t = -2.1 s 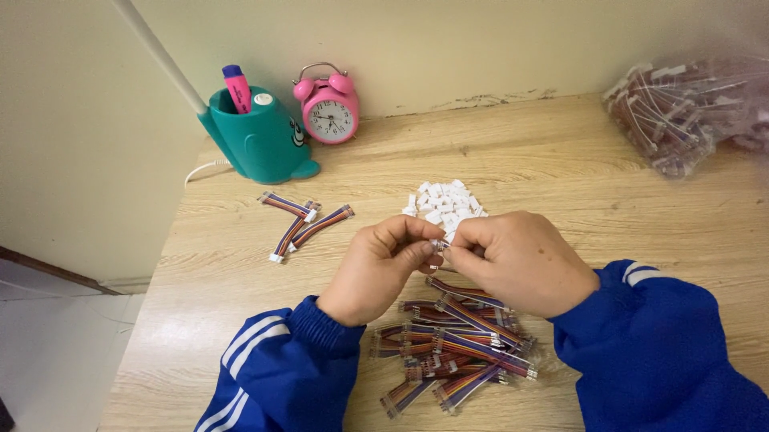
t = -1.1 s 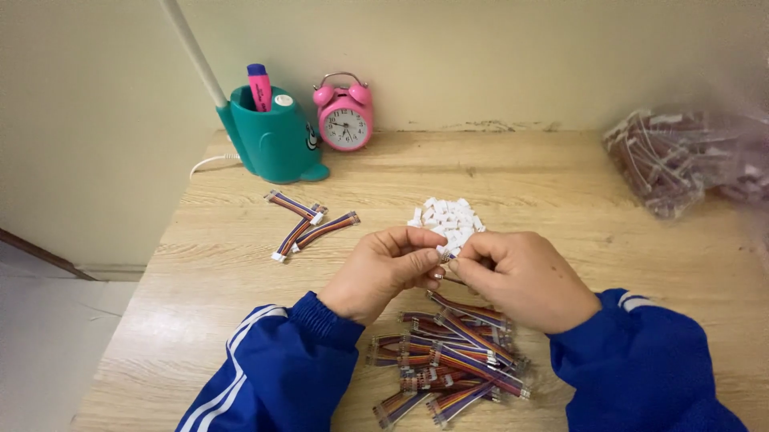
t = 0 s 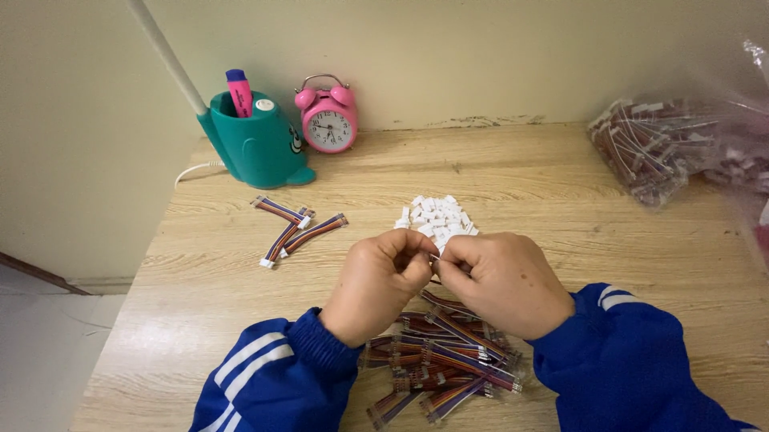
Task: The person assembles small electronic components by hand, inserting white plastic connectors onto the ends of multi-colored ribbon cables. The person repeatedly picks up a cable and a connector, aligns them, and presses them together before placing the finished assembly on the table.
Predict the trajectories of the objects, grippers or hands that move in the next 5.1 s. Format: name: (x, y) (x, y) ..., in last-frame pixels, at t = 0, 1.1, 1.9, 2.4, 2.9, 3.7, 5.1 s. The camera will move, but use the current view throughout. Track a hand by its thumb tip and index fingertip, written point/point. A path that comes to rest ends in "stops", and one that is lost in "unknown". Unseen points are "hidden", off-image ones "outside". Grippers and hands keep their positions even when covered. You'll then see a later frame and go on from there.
left hand: (424, 260)/(435, 255) (427, 250)/(429, 239) (426, 244)/(433, 235) (425, 246)/(432, 239) (426, 255)/(432, 253) (425, 251)/(430, 244) (422, 253)/(429, 242)

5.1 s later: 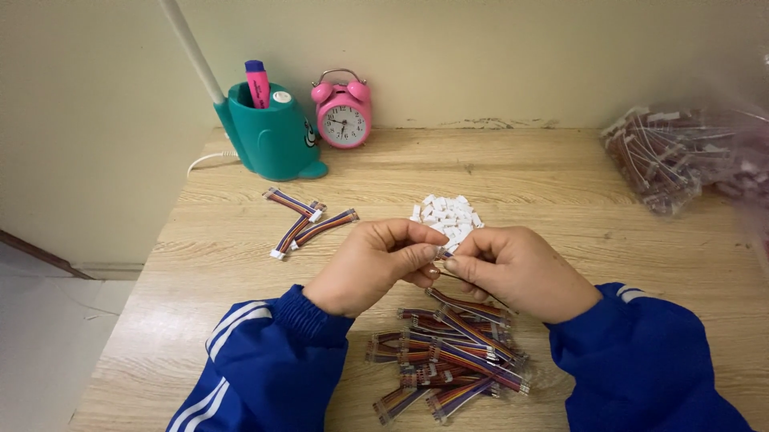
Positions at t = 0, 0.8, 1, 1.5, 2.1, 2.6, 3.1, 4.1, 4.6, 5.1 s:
multi-colored ribbon cable: (448, 260) (447, 258) (446, 258) (450, 258) (448, 259) (449, 260) (453, 260) (442, 311) (428, 327) (411, 311)
white plastic connector: (440, 251) (439, 243) (438, 245) (441, 242) (438, 245) (440, 245) (440, 246) (426, 305) (397, 322) (394, 299)
left hand: (435, 251)/(442, 241) (435, 243)/(438, 232) (434, 244)/(436, 235) (435, 239)/(441, 232) (436, 242)/(437, 232) (438, 244)/(438, 234) (440, 257)/(443, 237) (415, 306)/(419, 300) (396, 337)/(393, 322) (383, 307)/(390, 299)
right hand: (455, 264)/(455, 272) (450, 257)/(449, 263) (450, 257)/(449, 266) (452, 259)/(455, 268) (446, 259)/(451, 269) (452, 260)/(455, 269) (457, 261)/(461, 270) (456, 306)/(467, 321) (418, 329)/(437, 346) (401, 311)/(418, 328)

